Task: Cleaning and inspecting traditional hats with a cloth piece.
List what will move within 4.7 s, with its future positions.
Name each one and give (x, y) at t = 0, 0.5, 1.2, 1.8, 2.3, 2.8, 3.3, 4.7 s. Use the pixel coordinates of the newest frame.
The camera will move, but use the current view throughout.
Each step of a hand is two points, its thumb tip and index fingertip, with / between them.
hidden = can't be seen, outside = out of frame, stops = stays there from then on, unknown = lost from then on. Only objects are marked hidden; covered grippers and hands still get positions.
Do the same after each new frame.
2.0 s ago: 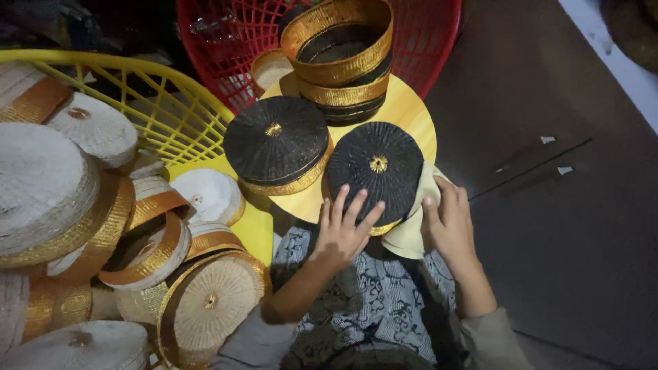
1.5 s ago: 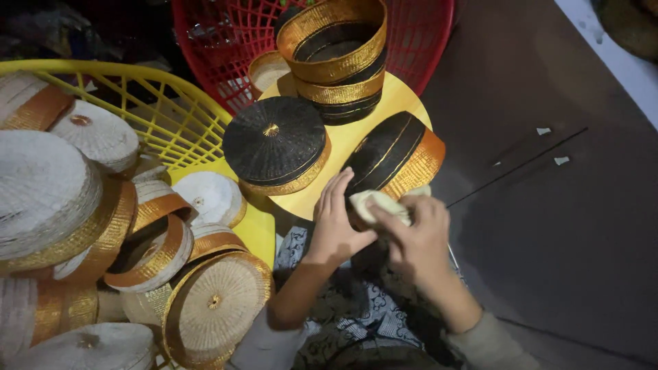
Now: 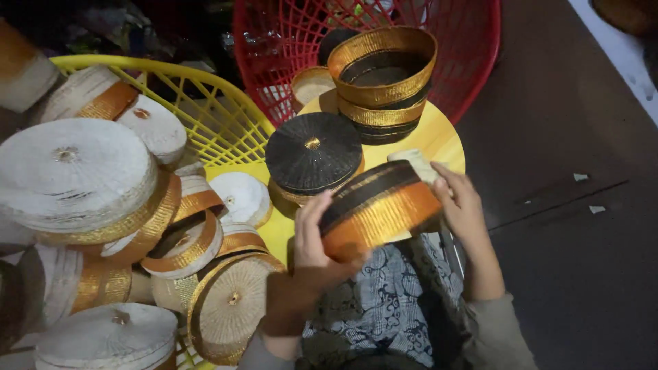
black hat with gold band: (378, 210) (386, 197) (337, 145) (299, 128) (308, 140) (310, 146) (325, 153) (343, 160)
black hat with gold band: (314, 155) (314, 155) (314, 155) (314, 155) (314, 155) (289, 174) (307, 189) (330, 204)
left hand: (369, 248)/(324, 197) (379, 255)/(323, 187) (315, 235)/(246, 149) (256, 150)/(232, 127) (272, 165)/(247, 144) (261, 158)/(255, 144) (274, 150)/(284, 142) (291, 158)/(293, 147)
right hand: (438, 181)/(434, 165) (454, 170)/(430, 156) (413, 120)/(394, 100) (348, 80)/(338, 94) (353, 99)/(343, 110) (358, 103)/(345, 107) (387, 131)/(372, 123) (403, 138)/(385, 136)

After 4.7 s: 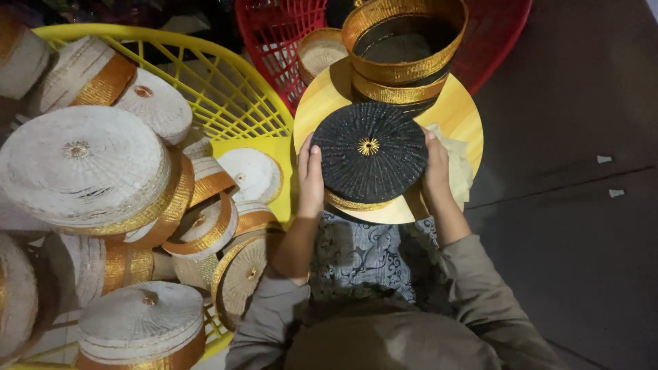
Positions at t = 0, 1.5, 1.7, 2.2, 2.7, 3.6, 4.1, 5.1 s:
black hat with gold band: (369, 153) (339, 126) stops
black hat with gold band: (360, 203) (365, 177) stops
black hat with gold band: (404, 39) (419, 45) (409, 55) (406, 55) (405, 58) (427, 41) (444, 125) (399, 130)
pale yellow cloth: (454, 168) (454, 168) (454, 168) (454, 168) (454, 168) (454, 168) (454, 168) (447, 150)
left hand: (314, 148)/(314, 134) (428, 110)/(435, 62) (423, 107)/(437, 59) (423, 104)/(440, 77) (421, 94)/(436, 69) (411, 88)/(413, 68) (388, 134)/(388, 105) (359, 119)/(359, 101)
right hand: (433, 133)/(411, 127) (434, 117)/(449, 90) (424, 117)/(446, 87) (404, 119)/(446, 90) (403, 118)/(442, 90) (434, 134)/(468, 89) (452, 187)/(503, 125) (449, 148)/(450, 128)

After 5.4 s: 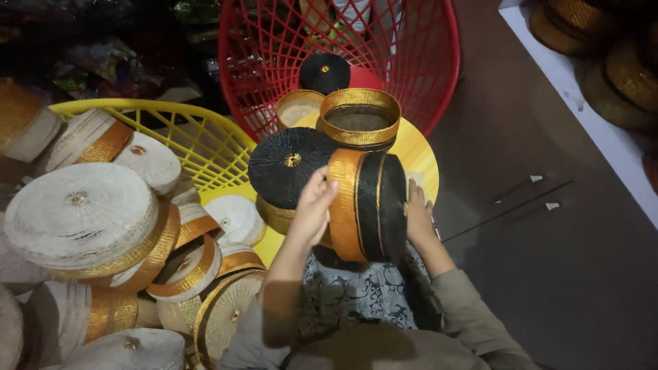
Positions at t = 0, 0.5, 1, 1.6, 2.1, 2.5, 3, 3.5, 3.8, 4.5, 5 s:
black hat with gold band: (365, 207) (377, 219) (374, 215) (382, 214) (390, 212) (393, 212) (386, 213) (391, 206) (389, 211) stops
pale yellow cloth: (415, 185) (445, 169) (399, 186) (409, 179) (432, 158) (425, 177) (432, 171) (402, 191) (440, 169) (425, 179) (416, 185)
left hand: (335, 181)/(339, 167) (359, 191)/(362, 178) (394, 208)/(395, 184) (399, 218)/(402, 184) (406, 228)/(408, 192) (406, 222)/(405, 182) (408, 234)/(409, 189) (400, 214)/(401, 185) (412, 234)/(414, 189) (404, 220)/(405, 185) (399, 215)/(398, 178)
right hand: (398, 206)/(412, 180) (453, 174)/(462, 153) (397, 211)/(404, 176) (403, 201)/(410, 168) (427, 177)/(430, 153) (418, 198)/(425, 170) (425, 191)/(431, 164) (399, 213)/(403, 184) (429, 189)/(438, 163) (415, 199)/(421, 172) (409, 206)/(416, 178)

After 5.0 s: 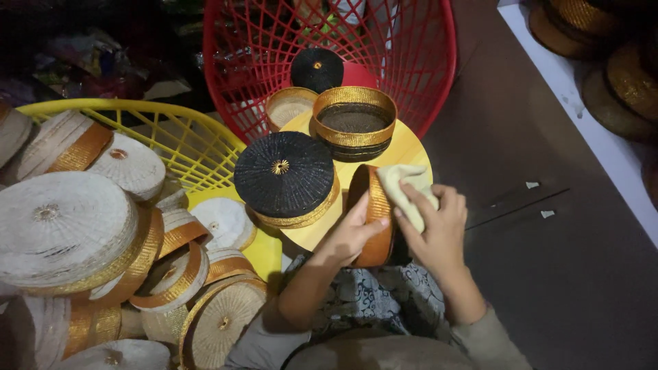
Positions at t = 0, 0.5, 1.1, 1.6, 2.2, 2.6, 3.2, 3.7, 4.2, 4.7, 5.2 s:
black hat with gold band: (379, 218) (380, 207) (388, 209) (384, 213) (389, 194) (390, 202) (388, 203) (384, 218) (382, 213) (389, 211) (389, 223)
pale yellow cloth: (406, 191) (428, 173) (431, 181) (426, 187) (415, 188) (392, 206) (397, 200) (426, 180) (434, 176) (422, 213) (400, 266)
left hand: (389, 221)/(388, 182) (394, 241)/(400, 205) (408, 235)/(412, 201) (404, 228)/(401, 202) (397, 238)/(398, 198) (388, 223)/(391, 194) (389, 224)/(388, 188) (398, 248)/(402, 198) (398, 243)/(399, 201) (391, 255)/(395, 234) (381, 270)/(383, 247)
right hand: (399, 213)/(405, 185) (423, 194)/(430, 168) (422, 202)/(429, 175) (417, 209)/(423, 181) (409, 211)/(414, 184) (389, 229)/(393, 199) (391, 225)/(397, 198) (418, 200)/(424, 176) (423, 198)/(432, 172) (414, 239)/(421, 211) (395, 287)/(400, 258)

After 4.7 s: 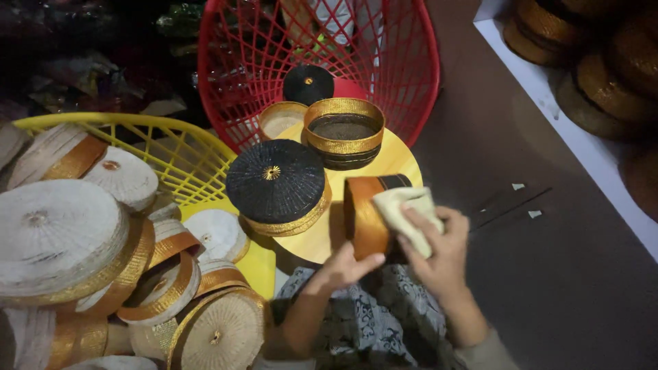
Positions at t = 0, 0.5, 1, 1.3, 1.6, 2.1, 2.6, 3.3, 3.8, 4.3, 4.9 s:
black hat with gold band: (377, 216) (378, 228) (372, 224) (376, 240) (372, 239) (370, 257) (372, 265) (367, 267) (370, 219) (371, 211) (365, 211)
pale yellow cloth: (407, 214) (388, 268) (378, 261) (407, 241) (377, 267) (401, 239) (403, 225) (410, 239) (369, 260) (369, 253) (377, 246)
left hand: (380, 259)/(384, 239) (371, 275)/(372, 252) (367, 268)/(368, 242) (376, 291)/(379, 267) (361, 272)/(350, 235) (367, 286)/(362, 249) (361, 289)/(357, 256) (366, 290)/(375, 256) (374, 269)/(378, 238) (359, 244)/(357, 213) (353, 250)/(349, 222)
right hand: (400, 240)/(405, 212) (383, 290)/(387, 259) (384, 286)/(381, 256) (398, 264)/(401, 236) (374, 287)/(377, 258) (394, 259)/(399, 234) (395, 247)/(399, 223) (402, 260)/(407, 233) (372, 284)/(373, 255) (370, 275)/(371, 247) (373, 273)/(371, 243)

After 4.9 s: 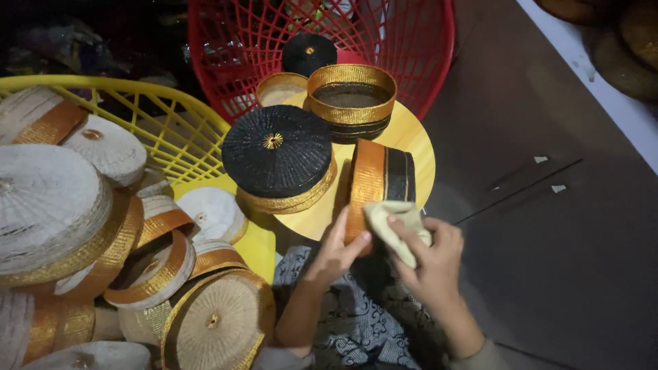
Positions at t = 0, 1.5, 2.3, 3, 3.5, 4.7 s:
black hat with gold band: (381, 192) (378, 233) (382, 225) (372, 243) (370, 248) (380, 201)
pale yellow cloth: (397, 227) (411, 227) (391, 245) (399, 235) (388, 247) (395, 245)
left hand: (369, 233)/(363, 204) (373, 244)/(361, 208) (372, 248)/(364, 206) (378, 250)/(372, 210) (377, 255)/(369, 209) (375, 254)/(380, 227)
right hand: (392, 256)/(392, 224) (404, 249)/(409, 221) (392, 269)/(391, 237) (394, 262)/(395, 235) (385, 276)/(383, 242) (389, 267)/(392, 235)

